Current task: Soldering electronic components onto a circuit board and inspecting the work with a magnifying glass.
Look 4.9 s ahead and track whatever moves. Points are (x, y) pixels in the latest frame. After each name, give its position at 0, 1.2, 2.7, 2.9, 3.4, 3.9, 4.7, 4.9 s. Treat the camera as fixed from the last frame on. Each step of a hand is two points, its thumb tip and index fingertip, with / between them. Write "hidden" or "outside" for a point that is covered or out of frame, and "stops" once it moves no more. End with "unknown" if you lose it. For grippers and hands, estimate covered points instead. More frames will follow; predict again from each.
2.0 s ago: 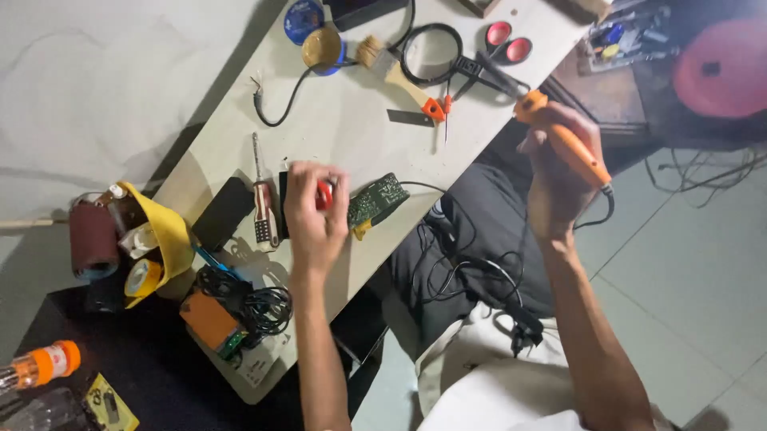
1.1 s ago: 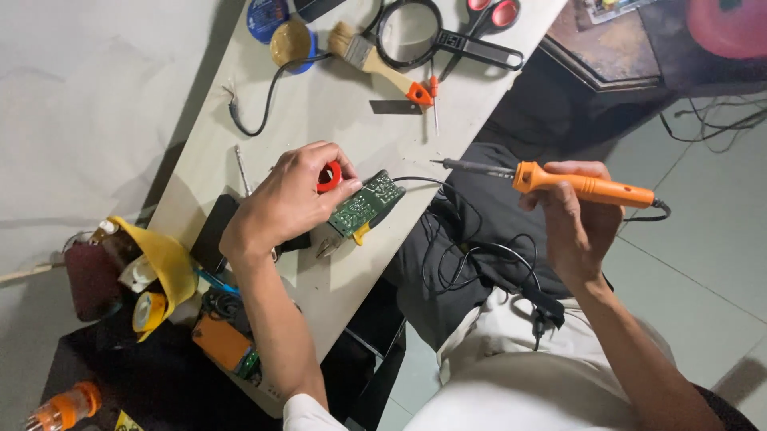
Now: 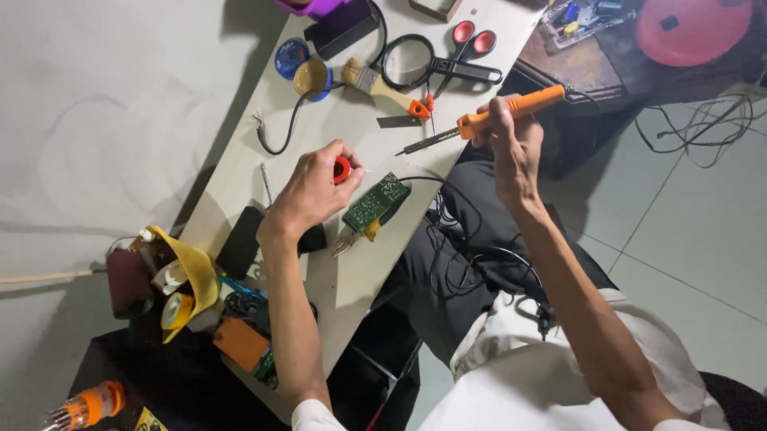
orange soldering iron: (487, 120) (481, 153) (476, 156) stops
red solder wire spool: (340, 170) (355, 174) stops
left hand: (362, 173)/(359, 169) (372, 181)/(373, 179) stops
right hand: (498, 98)/(479, 111) (499, 137)/(480, 143) (490, 137)/(473, 143) (490, 138)/(472, 145) (490, 140)/(474, 145) (489, 138)/(472, 146) stops

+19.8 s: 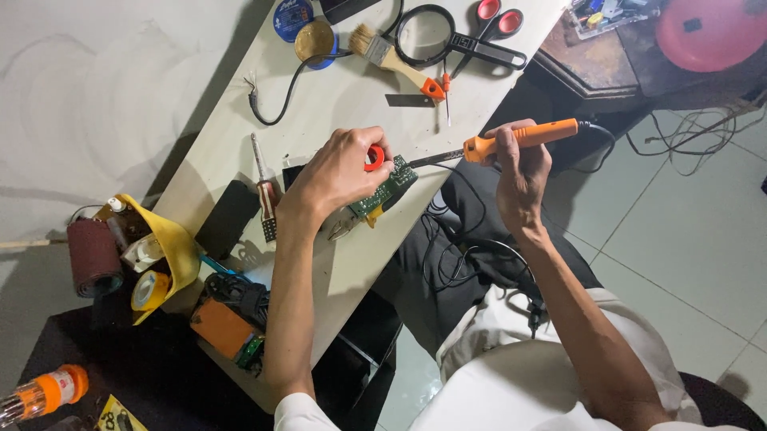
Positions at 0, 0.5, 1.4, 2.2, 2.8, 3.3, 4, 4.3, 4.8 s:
orange soldering iron: (490, 146) (491, 147) (491, 146) (493, 146) (495, 146) (494, 145) (495, 144) (517, 137) (567, 123)
red solder wire spool: (374, 158) (375, 158) (373, 157) (371, 157) (372, 157) (371, 157) (370, 158) (365, 155) (355, 151)
left hand: (387, 162)/(388, 158) (389, 164)/(387, 161) (382, 164)/(383, 163) (378, 162)/(381, 163) (377, 161)/(380, 163) (377, 161)/(381, 162) (377, 163)/(380, 161) (379, 161)/(380, 160) (373, 159)/(372, 154)
right hand: (505, 132)/(489, 136) (505, 136)/(493, 138) (505, 135)/(491, 137) (508, 133)/(496, 135) (512, 135)/(500, 135) (511, 130)/(493, 136) (512, 128)/(494, 136) (548, 121)/(520, 128) (602, 118)/(570, 118)

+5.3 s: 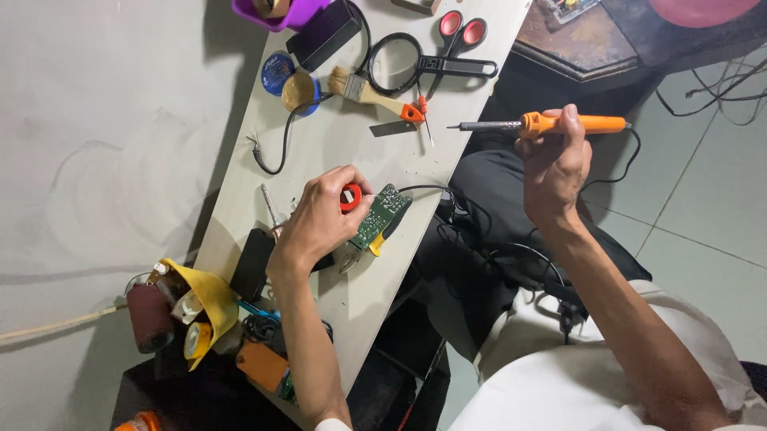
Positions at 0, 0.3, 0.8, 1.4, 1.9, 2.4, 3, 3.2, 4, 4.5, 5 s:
orange soldering iron: (539, 123) (527, 131) (462, 175) (444, 196) (436, 186) (485, 154) (481, 166) (478, 166) stops
red solder wire spool: (350, 196) (354, 199) (377, 210) (374, 216) (365, 211) (345, 208) (352, 205) (355, 203) stops
left hand: (369, 200)/(369, 197) (370, 200)/(373, 197) (407, 218)/(412, 208) (402, 228)/(407, 219) (392, 215)/(398, 208) (363, 209)/(364, 211) (367, 207)/(369, 206) stops
right hand: (573, 111)/(545, 114) (550, 118)/(536, 117) (423, 222)/(444, 193) (416, 226)/(423, 210) (407, 213)/(412, 201) (478, 164)/(475, 122) (485, 152)/(479, 156) (482, 153)/(476, 156) stops

